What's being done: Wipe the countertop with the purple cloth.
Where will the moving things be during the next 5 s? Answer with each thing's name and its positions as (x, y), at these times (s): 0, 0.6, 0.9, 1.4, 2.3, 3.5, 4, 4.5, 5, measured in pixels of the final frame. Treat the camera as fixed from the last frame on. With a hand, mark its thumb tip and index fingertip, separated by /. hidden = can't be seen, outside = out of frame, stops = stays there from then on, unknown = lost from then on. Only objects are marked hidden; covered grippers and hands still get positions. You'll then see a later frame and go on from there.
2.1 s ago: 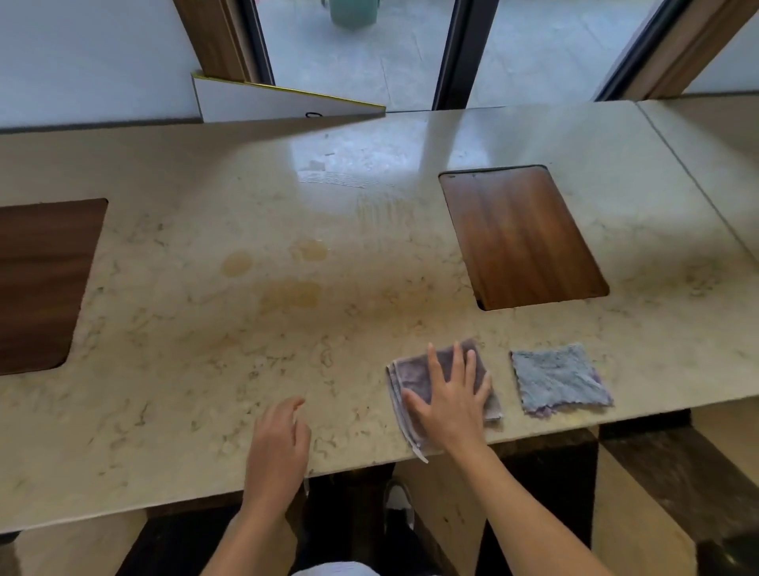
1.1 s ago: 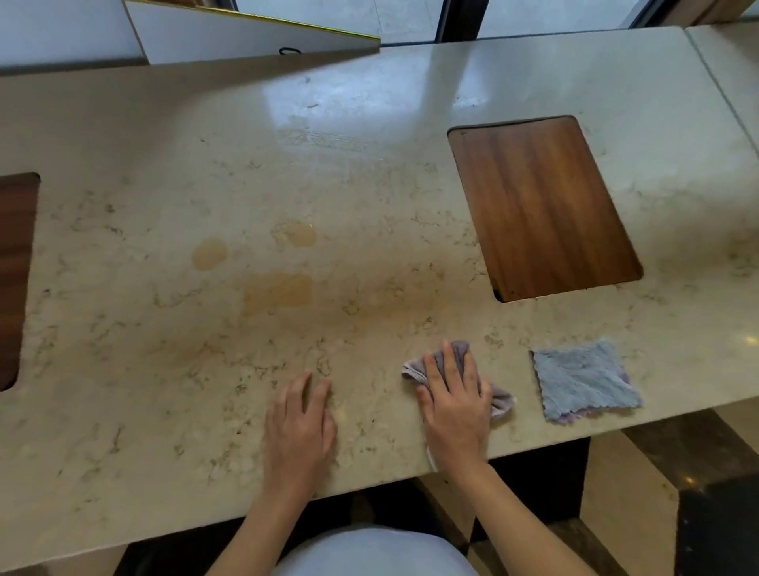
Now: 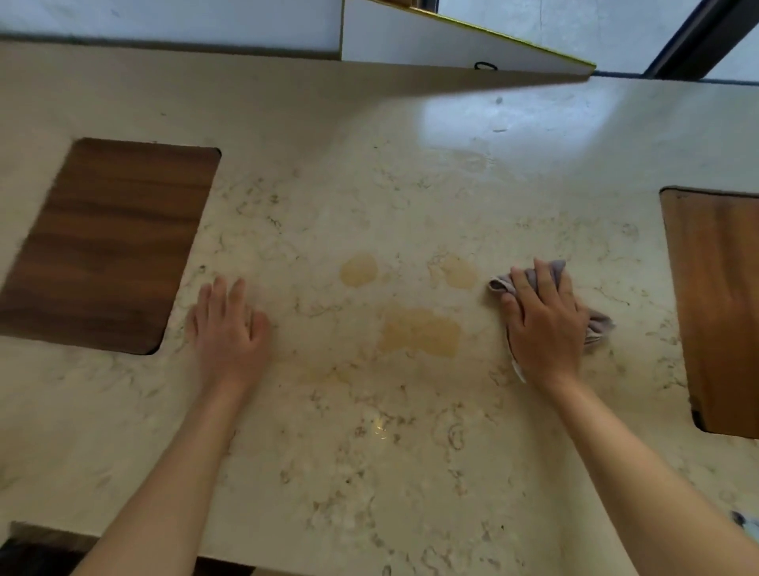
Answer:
purple cloth: (548, 304) (478, 323) (507, 310) (430, 336) (435, 310) (354, 372) (276, 383) (261, 355) (473, 375)
left hand: (257, 313)/(242, 284) (256, 325)/(246, 298) (330, 458)/(323, 413) (359, 472)/(357, 426) (422, 446)/(420, 405) (247, 298)/(254, 269) (238, 296)/(251, 275) (208, 326)/(217, 292) (207, 327)/(218, 296)
right hand: (510, 294)/(519, 274) (451, 324)/(456, 299) (477, 299)/(492, 277) (404, 347)/(400, 316) (419, 329)/(407, 299) (333, 371)/(341, 347) (256, 393)/(252, 366) (235, 360)/(238, 333) (453, 357)/(476, 340)

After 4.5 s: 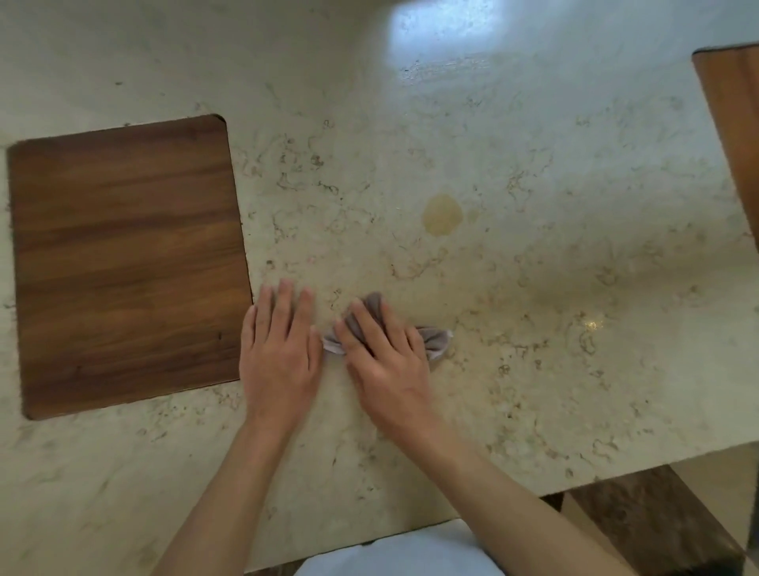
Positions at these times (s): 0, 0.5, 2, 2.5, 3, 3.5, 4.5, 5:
purple cloth: (382, 333) (585, 283) (573, 154) (388, 287) (434, 322) (503, 318) (485, 298) (535, 200)
left hand: (309, 323)/(299, 285) (309, 324)/(301, 289) (409, 366)/(379, 336) (390, 397)/(374, 381) (408, 392)/(384, 362) (422, 389)/(390, 359) (475, 365)/(441, 328) (477, 367)/(440, 330)
right hand: (353, 347)/(345, 319) (561, 273)/(572, 251) (548, 152)/(547, 130) (387, 314)/(359, 304) (439, 348)/(408, 347) (506, 345)/(471, 341) (468, 321)/(457, 294) (514, 211)/(511, 182)

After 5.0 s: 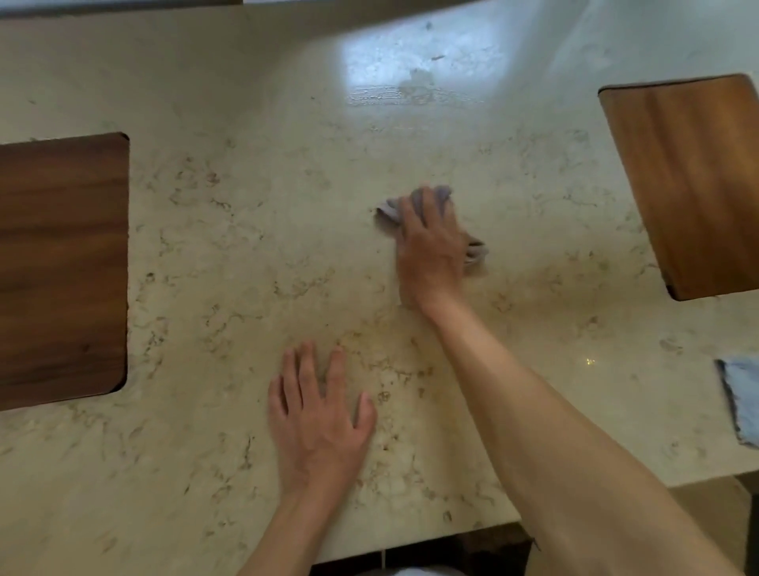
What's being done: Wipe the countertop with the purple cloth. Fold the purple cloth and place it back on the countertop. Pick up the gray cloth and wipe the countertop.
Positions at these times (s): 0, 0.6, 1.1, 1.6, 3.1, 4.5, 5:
purple cloth: (429, 223) (443, 175) (517, 266) (519, 305) (537, 510) (671, 431) (671, 426)
left hand: (359, 393)/(328, 352) (361, 396)/(329, 353) (356, 387)/(325, 352) (357, 398)/(335, 357) (484, 460)/(504, 467) (628, 471)/(622, 459) outside/(747, 335)
right hand: (408, 233)/(406, 205) (421, 181)/(421, 153) (494, 268)/(506, 242) (490, 304)/(494, 274) (606, 480)/(559, 465) (725, 448)/(745, 450) outside

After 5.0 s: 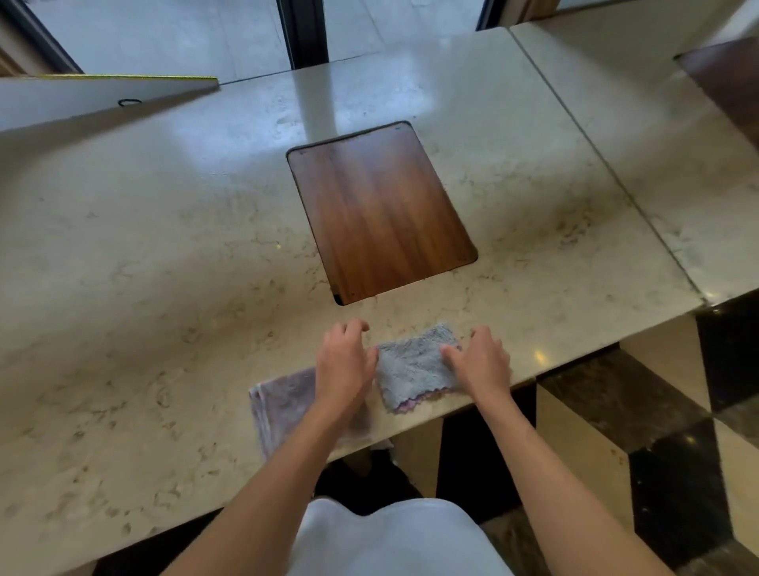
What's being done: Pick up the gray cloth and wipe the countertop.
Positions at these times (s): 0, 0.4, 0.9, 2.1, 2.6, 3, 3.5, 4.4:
gray cloth: (417, 367) (423, 358) (275, 376) (227, 349) (242, 308) (209, 313) (228, 382) (115, 339)
left hand: (376, 343)/(368, 324) (391, 345)/(380, 347) (229, 381)/(238, 379) (63, 399)/(66, 401) (17, 418)/(20, 406) (13, 419)/(19, 404) (16, 419)/(16, 405) outside
right hand: (440, 346)/(468, 342) (451, 344)/(467, 351) (294, 346)/(288, 351) (163, 369)/(195, 325) (196, 311)/(222, 286) (168, 322)/(174, 290) (181, 391)/(194, 355) (54, 365)/(68, 332)

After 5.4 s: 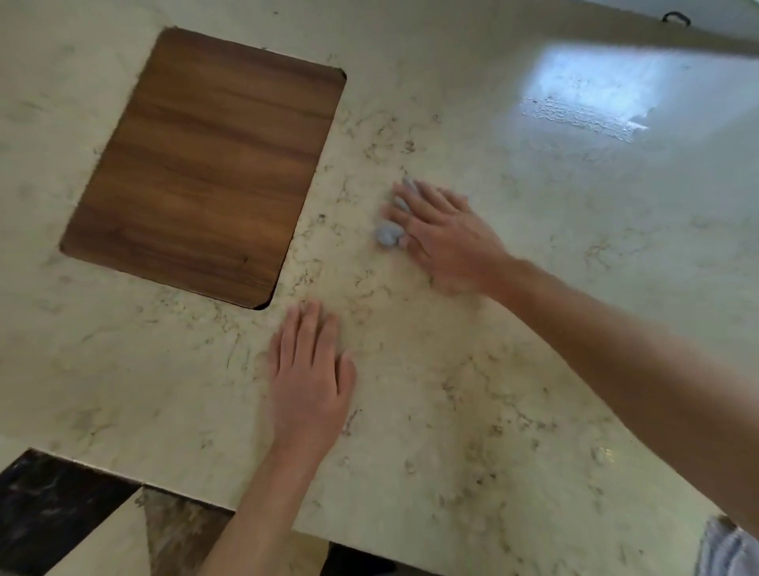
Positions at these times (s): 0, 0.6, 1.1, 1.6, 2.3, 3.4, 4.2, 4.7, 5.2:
gray cloth: (409, 217) (323, 292) (300, 361) (395, 183) (383, 349) (433, 339) (484, 438) (403, 449) (650, 324)
left hand: (340, 351)/(327, 315) (358, 471)/(354, 431) (446, 489)/(441, 434) (440, 473)/(436, 433) (332, 332)/(317, 305) (374, 260)/(357, 221) (465, 265)/(460, 232) (459, 256)/(456, 232) (482, 384)/(481, 332)
right hand: (400, 240)/(388, 212) (322, 315)/(295, 291) (306, 381)/(271, 372) (380, 201)/(366, 169) (372, 391)/(350, 354) (426, 368)/(404, 336) (498, 463)/(463, 442) (407, 462)/(397, 422) (614, 332)/(622, 295)

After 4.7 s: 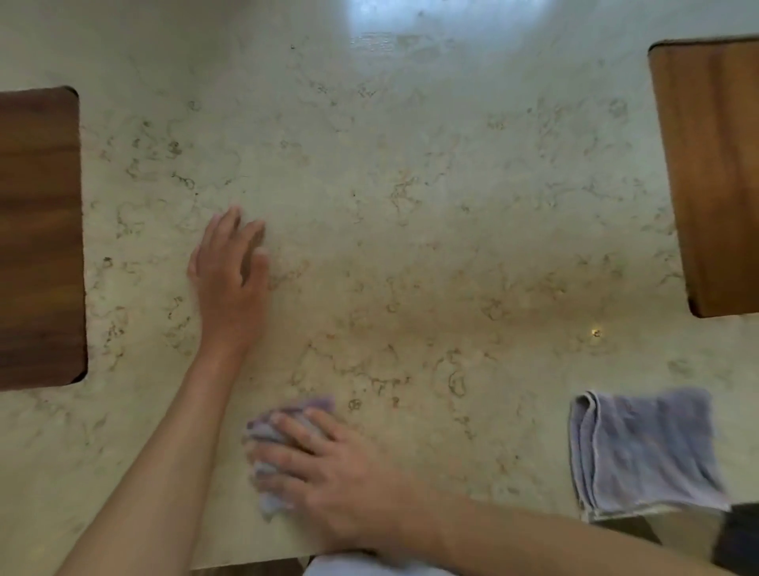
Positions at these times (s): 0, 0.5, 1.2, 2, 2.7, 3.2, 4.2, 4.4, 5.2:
gray cloth: (288, 451) (468, 246) (467, 324) (581, 230) (468, 134) (582, 239) (496, 341) (414, 389) (393, 460)
left hand: (259, 250)/(257, 223) (334, 364)/(320, 314) (377, 280)/(363, 237) (276, 159)/(259, 126) (285, 159)/(269, 117) (284, 159)/(270, 117) (298, 370)/(292, 324) (297, 370)/(290, 327) (303, 436)/(302, 392)
right hand: (293, 462)/(279, 427) (439, 267)/(437, 226) (433, 352)/(432, 304) (575, 221)/(589, 195) (463, 159)/(477, 102) (566, 235)/(593, 202) (482, 350)/(485, 308) (402, 408)/(405, 358) (422, 468)/(433, 412)

